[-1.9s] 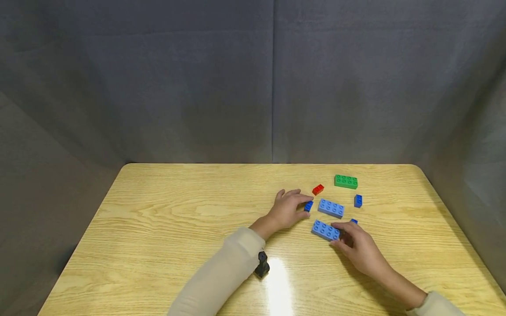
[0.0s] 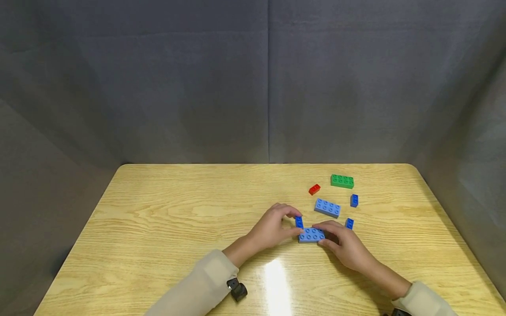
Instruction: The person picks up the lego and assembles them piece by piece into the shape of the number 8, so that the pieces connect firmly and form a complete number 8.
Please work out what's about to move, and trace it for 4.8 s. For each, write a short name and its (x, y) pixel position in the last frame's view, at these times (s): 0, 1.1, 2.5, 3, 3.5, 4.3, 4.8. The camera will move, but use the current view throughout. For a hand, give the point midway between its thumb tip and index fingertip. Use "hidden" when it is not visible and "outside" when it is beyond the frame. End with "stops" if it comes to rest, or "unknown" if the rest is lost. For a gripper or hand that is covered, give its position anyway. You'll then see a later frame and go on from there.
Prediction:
small dark blue lego brick: (299, 222) (302, 230) stops
left hand: (301, 220) (304, 228) stops
right hand: (313, 230) (313, 229) (313, 229) (313, 229) (313, 229) (319, 224) (336, 214)

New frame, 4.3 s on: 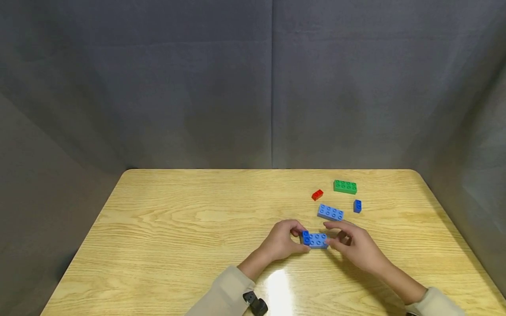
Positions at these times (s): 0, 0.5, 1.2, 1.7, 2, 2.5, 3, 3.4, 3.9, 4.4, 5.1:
small dark blue lego brick: (352, 229) (352, 229) (353, 230) (353, 231) (353, 230) (353, 229) (351, 227) (346, 227) (336, 230) (330, 234) (326, 236)
right hand: (322, 229) (340, 219) (346, 223) (346, 225) (345, 225) (346, 224) (344, 223) (340, 223) (331, 226) (325, 229) (321, 231)

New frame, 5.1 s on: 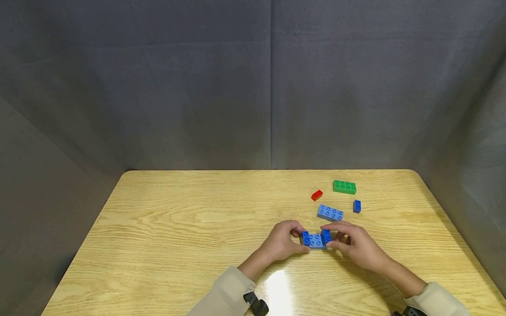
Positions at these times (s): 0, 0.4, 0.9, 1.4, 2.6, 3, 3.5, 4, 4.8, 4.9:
right hand: (321, 231) (321, 233) (320, 233) (319, 233) (319, 235) (318, 235) (318, 235) (328, 227) (330, 211) (329, 211)

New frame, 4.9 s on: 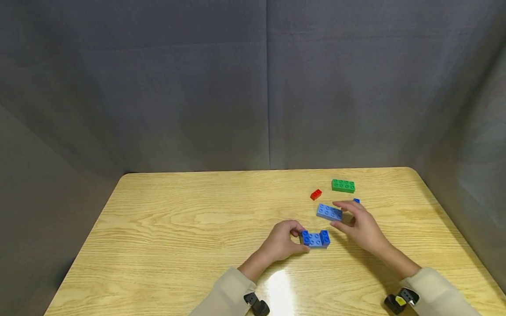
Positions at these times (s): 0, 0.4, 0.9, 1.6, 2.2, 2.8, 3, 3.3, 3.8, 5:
light blue 2x4 lego brick: (330, 212) (329, 212) (329, 212) (330, 214) (333, 214) (328, 218) (326, 221) (322, 227) (319, 233) (317, 234)
right hand: (329, 210) (329, 210) (329, 210) (329, 211) (332, 211) (327, 215) (325, 218) (322, 222) (318, 228) (315, 231)

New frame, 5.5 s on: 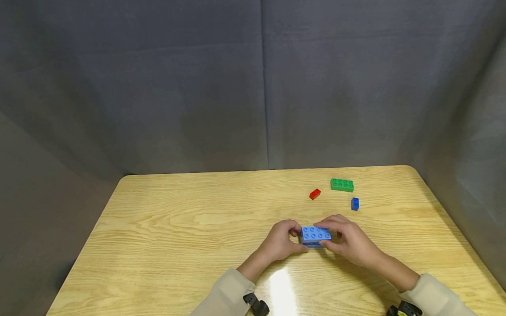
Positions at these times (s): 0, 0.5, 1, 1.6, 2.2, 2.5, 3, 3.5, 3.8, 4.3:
right hand: (314, 230) (315, 230) (318, 223) (332, 206) (347, 196) (351, 194) (349, 198) stops

